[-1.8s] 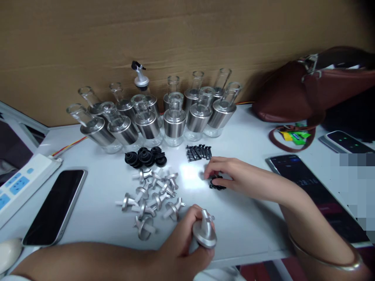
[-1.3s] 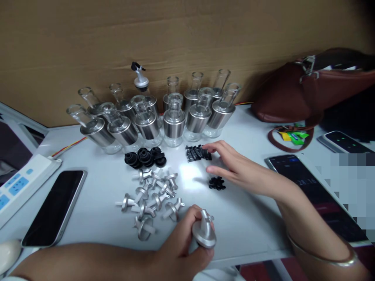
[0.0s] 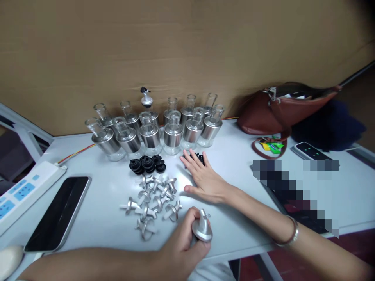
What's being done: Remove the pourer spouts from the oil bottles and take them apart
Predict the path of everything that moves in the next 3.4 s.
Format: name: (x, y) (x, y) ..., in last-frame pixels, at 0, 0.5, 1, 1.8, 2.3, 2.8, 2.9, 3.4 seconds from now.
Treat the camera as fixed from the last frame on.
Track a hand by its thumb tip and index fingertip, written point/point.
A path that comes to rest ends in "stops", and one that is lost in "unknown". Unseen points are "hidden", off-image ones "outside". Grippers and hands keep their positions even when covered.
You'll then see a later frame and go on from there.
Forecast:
silver pourer spout: (203, 226) (204, 231) (204, 230) (201, 234) (200, 226) (194, 224) (196, 226) (202, 231)
black rubber stopper: hidden hidden hidden (194, 237) (193, 233) (197, 243) (197, 245) (202, 257)
left hand: (214, 237)/(206, 231) (219, 245)/(209, 233) (219, 245)/(210, 233) (206, 245)/(209, 237) (201, 237)/(203, 233) (191, 229)/(200, 228) (193, 231)/(202, 231) (202, 243)/(205, 239)
right hand: (180, 192)/(178, 158) (191, 178)/(182, 150) (220, 156)/(197, 143) (193, 225)/(211, 232) (195, 208)/(205, 223) (198, 210)/(206, 231) (196, 209)/(208, 229) (189, 230)/(206, 228)

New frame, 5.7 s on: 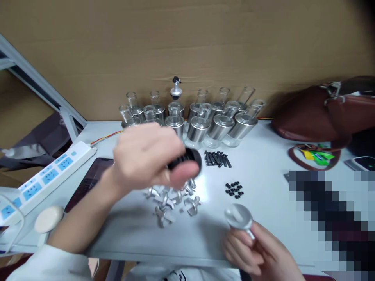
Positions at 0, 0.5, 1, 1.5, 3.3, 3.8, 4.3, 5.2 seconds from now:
silver pourer spout: (240, 219) (217, 202) (213, 220) (207, 207) (200, 195) stops
black rubber stopper: (187, 162) (165, 140) (166, 146) stops
glass oil bottle with steel sleeve: (176, 110) (176, 110) (176, 110) (176, 110) (176, 110) (176, 110) (176, 110) (182, 55)
silver pourer spout with black stopper: (176, 91) (176, 91) (176, 91) (176, 91) (176, 91) (176, 91) (176, 91) outside
black plastic spout lever: (178, 80) (178, 80) (178, 80) (178, 80) (178, 80) (178, 80) (178, 80) outside
small black spout cap: (175, 80) (175, 80) (175, 80) (175, 80) (175, 80) (175, 80) (175, 80) outside
left hand: (208, 145)/(170, 155) (160, 138)/(169, 138) (203, 217)/(213, 206) (198, 212)/(202, 203) unknown
right hand: (238, 214)/(239, 250) (221, 208)/(212, 200) (220, 219)/(210, 220) (233, 196)/(229, 184) (211, 198)/(204, 190) (212, 204)/(206, 186) (207, 111)/(204, 89) (180, 10)/outside

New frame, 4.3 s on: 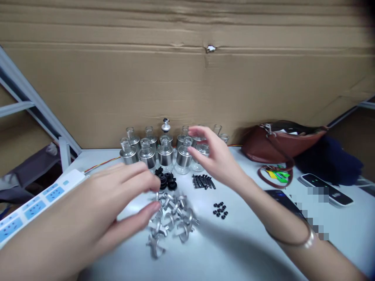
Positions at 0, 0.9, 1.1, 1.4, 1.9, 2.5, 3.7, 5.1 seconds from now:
glass oil bottle with steel sleeve: (166, 141) (170, 110) (202, 106) (236, 231) (217, 240) (218, 241) (164, 148) (164, 147)
silver pourer spout with black stopper: (166, 126) (182, 80) (250, 48) (252, 181) (226, 209) (228, 202) (294, 209) (275, 185)
black plastic spout lever: (167, 120) (187, 70) (278, 17) (264, 165) (233, 196) (233, 184) hidden hidden
small black spout cap: (165, 120) (185, 67) (203, 88) (271, 168) (238, 201) (237, 187) hidden hidden
left hand: (146, 211)/(153, 195) (157, 175)/(156, 150) (157, 154)/(153, 132) (233, 244)/(211, 164) (238, 270)/(231, 214) (238, 266)/(234, 215) (185, 139)/(168, 107) (174, 139)/(175, 134)
right hand: (188, 145)/(185, 131) (168, 90)/(181, 65) (225, 43)/(243, 28) (250, 187)/(241, 156) (221, 214)/(220, 177) (224, 203)/(224, 174) (306, 203)/(294, 193) (282, 177)/(274, 175)

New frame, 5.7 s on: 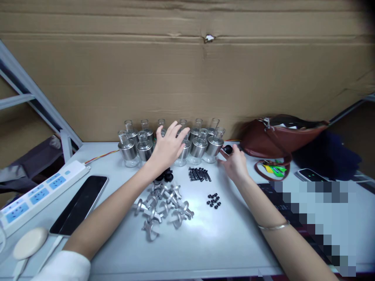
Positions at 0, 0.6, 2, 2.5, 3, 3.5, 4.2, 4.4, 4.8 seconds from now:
silver pourer spout with black stopper: (229, 151) (213, 169) (194, 210) (193, 211) (188, 214) (189, 213) (199, 233) (205, 231) (205, 228)
black plastic spout lever: hidden hidden (194, 192) (192, 193) (190, 197) (193, 200) (216, 171) (216, 176) (215, 177)
small black spout cap: hidden hidden hidden hidden hidden hidden (209, 235) (205, 221) (201, 212)
left hand: (181, 142)/(188, 130) outside/(216, 267) (197, 205)/(204, 236) (201, 210)/(205, 241) (209, 222)/(202, 245) (211, 227)/(200, 243) (216, 249)/(199, 231) (218, 237)/(207, 238) (211, 221)/(214, 232)
right hand: (233, 141)/(235, 148) (215, 156)/(209, 160) (190, 204)/(207, 202) (188, 202)/(194, 201) (188, 203)/(185, 212) (190, 210)/(195, 214) (220, 168)/(219, 173) (222, 174)/(222, 177) (220, 174)/(222, 177)

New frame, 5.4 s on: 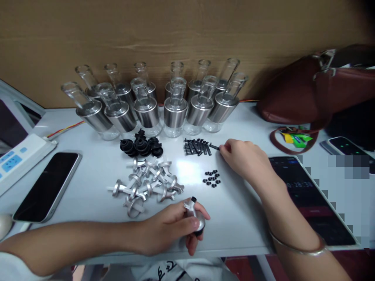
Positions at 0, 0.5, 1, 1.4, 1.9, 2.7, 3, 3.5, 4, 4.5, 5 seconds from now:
silver pourer spout with black stopper: (196, 220) (197, 221) (197, 221) (197, 222) (197, 222) (197, 221) (192, 216) (190, 211) (188, 211) (184, 205) (189, 217)
black plastic spout lever: (214, 147) (207, 149) (207, 149) (213, 147) (213, 147) (213, 147) (213, 147) (213, 147) (213, 147) (213, 147) hidden
small black spout cap: (194, 199) (195, 202) (195, 203) (195, 204) (195, 203) (194, 202) (198, 200) (193, 190) hidden hidden hidden
tiny black sealing plug: hidden (200, 155) (199, 156) (207, 164) (209, 165) (210, 172) (209, 173) hidden hidden hidden hidden
left hand: (207, 218)/(207, 222) (205, 220)/(207, 223) (205, 222)/(208, 223) (206, 222)/(208, 225) (206, 222)/(209, 225) (207, 218)/(208, 223) (205, 221)/(203, 224) (198, 203)/(199, 217) (188, 192)/(196, 215) (185, 186)/(193, 211) (190, 195)/(197, 225)
right hand: (225, 146)/(225, 154) (206, 152)/(205, 152) (203, 156)/(202, 155) (211, 160)/(208, 165) (210, 160)/(209, 165) (208, 166)/(212, 176) (207, 158)/(218, 172) (189, 193)/(202, 213) (186, 190)/(199, 212) (188, 186)/(200, 200) (208, 148)/(217, 168)

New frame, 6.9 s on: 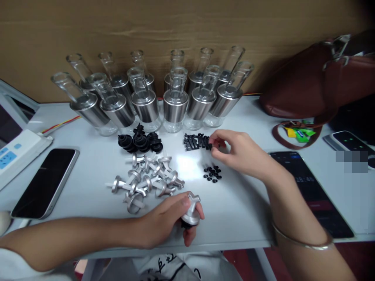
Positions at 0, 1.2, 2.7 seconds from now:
right hand: (215, 150)/(210, 149) (215, 160)/(211, 166) (210, 156)/(213, 168)

